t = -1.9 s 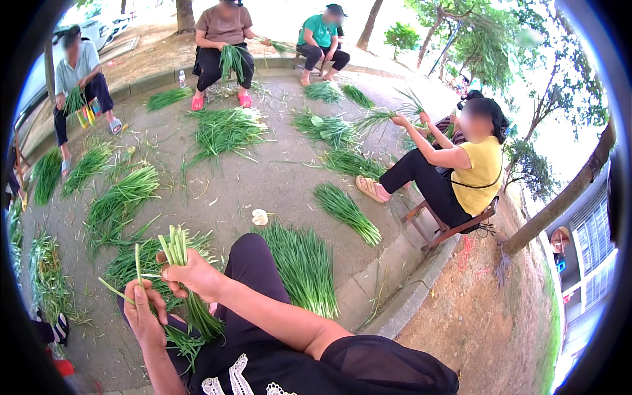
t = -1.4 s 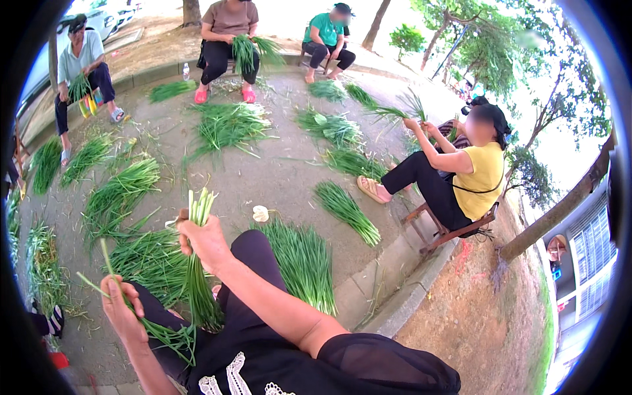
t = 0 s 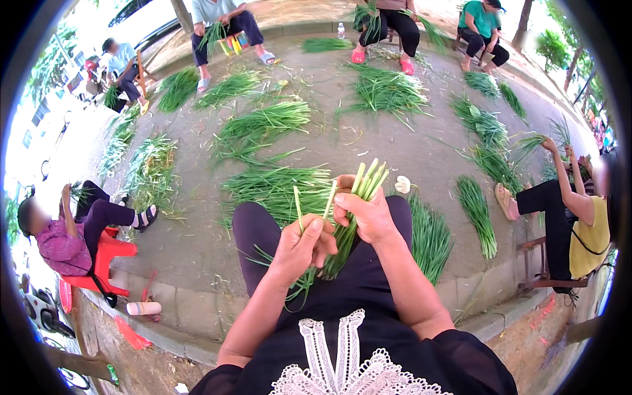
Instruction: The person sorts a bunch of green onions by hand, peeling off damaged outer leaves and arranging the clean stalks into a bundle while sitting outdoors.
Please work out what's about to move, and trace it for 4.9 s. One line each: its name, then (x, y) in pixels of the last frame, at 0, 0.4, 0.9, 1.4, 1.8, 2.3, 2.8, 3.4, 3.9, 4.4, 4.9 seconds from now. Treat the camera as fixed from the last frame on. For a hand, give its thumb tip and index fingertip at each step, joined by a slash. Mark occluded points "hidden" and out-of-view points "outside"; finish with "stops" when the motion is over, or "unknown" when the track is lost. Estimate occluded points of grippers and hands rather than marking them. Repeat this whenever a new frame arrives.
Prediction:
bundle of green onions: (351, 225) (352, 224) (352, 226) (353, 225) (349, 226) (346, 231) (343, 233) (331, 243) (332, 241) (331, 240) (337, 237)
few loose green onion stalks: (308, 247) (305, 244) (311, 245) (313, 242) (310, 240) (305, 240) (303, 241) (292, 231) (285, 229) (287, 226) (289, 224)
left hand: (316, 219)/(330, 229) (313, 218)/(326, 226) (320, 220)/(329, 229) (321, 219)/(332, 226) (316, 216)/(329, 222) (311, 216)/(327, 225) (304, 214)/(324, 221) (283, 201)/(300, 200) (278, 200)/(295, 201) (280, 196)/(294, 200) (276, 193)/(291, 195)
right hand: (338, 198)/(334, 183) (344, 188)/(344, 175) (346, 189)/(343, 172) (350, 186)/(345, 169) (348, 184)/(343, 172) (345, 186)/(340, 177) (339, 189)/(335, 181) (315, 219)/(310, 213) (317, 218)/(314, 209) (314, 216)/(311, 210) (324, 210)/(319, 199)

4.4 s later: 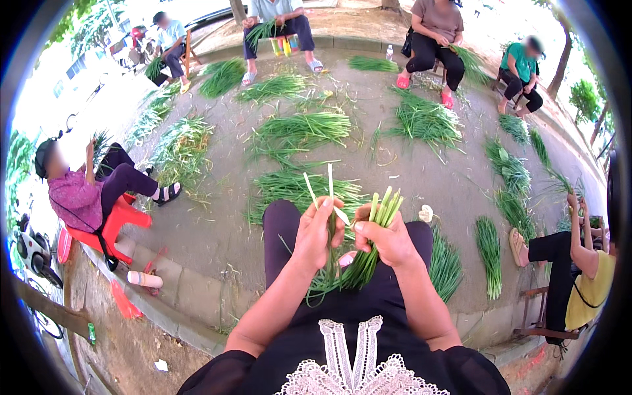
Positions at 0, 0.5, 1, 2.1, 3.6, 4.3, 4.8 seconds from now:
bundle of green onions: (369, 249) (375, 247) (408, 227) (372, 237) (380, 234) (366, 236) (374, 249)
few loose green onion stalks: (329, 229) (331, 227) (251, 226) (328, 234) hidden hidden hidden
left hand: (328, 200)/(340, 206) (325, 196)/(337, 201) (221, 184)/(233, 185) (346, 212)/(354, 223) (359, 227)/(367, 228) (367, 266)/(369, 237) (375, 276)/(366, 274)
right hand: (359, 224)/(356, 218) (368, 220)/(365, 210) (440, 180)/(443, 173) (370, 196)/(369, 200) (369, 203)/(367, 208) (361, 207)/(357, 214) (378, 208)/(389, 193)

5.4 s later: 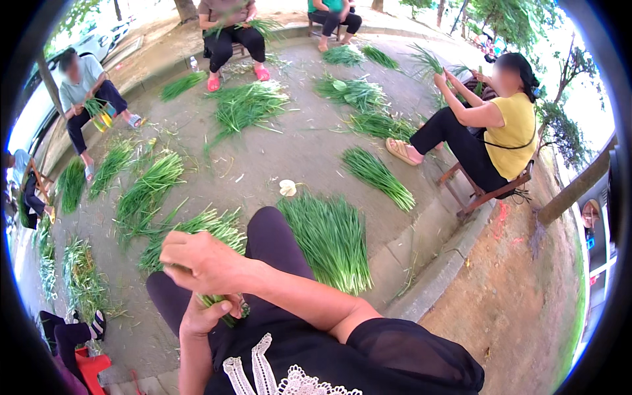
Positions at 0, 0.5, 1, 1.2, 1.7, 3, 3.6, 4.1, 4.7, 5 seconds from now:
bundle of green onions: (207, 291) (181, 272) (213, 245) (229, 206) (245, 184) (152, 271) (131, 291) (168, 295) (207, 286) (216, 295)
left hand: (230, 304)/(234, 299) (196, 270)/(196, 270) (222, 288)/(217, 279) (181, 291)/(179, 289) (159, 292)/(157, 289) (145, 256)/(155, 241) (153, 317)/(155, 306) (188, 322)/(189, 312) (210, 304)/(203, 297) (220, 322)/(210, 316)
right hand: (172, 271)/(172, 259) (190, 270)/(182, 244) (197, 218)/(192, 218) (288, 130)/(276, 141) (302, 133)/(292, 143) (215, 323)/(200, 325) (204, 279)/(197, 264) (192, 276)/(195, 282) (194, 298)/(195, 298) (204, 278)/(204, 273)

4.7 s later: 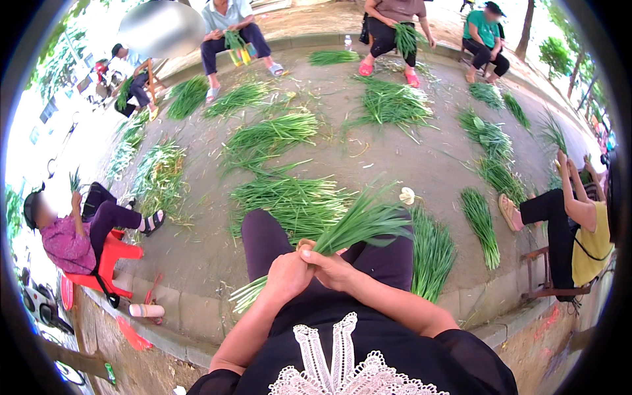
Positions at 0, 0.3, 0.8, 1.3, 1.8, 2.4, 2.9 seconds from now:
bundle of green onions: (321, 247) (322, 258) (322, 268) (333, 262) (329, 260) (323, 258) (319, 258)
left hand: (313, 264)/(308, 254) (308, 283)/(301, 274) (334, 280)/(328, 280) (337, 279)/(327, 275) (342, 265)/(341, 261) (339, 261)/(340, 262) (336, 260)/(340, 252)
right hand: (304, 252)/(299, 252) (323, 238)/(323, 234) (316, 250)/(317, 243) (350, 217)/(346, 213) (384, 200)/(378, 198) (408, 198)/(401, 194) (395, 203)/(388, 198)

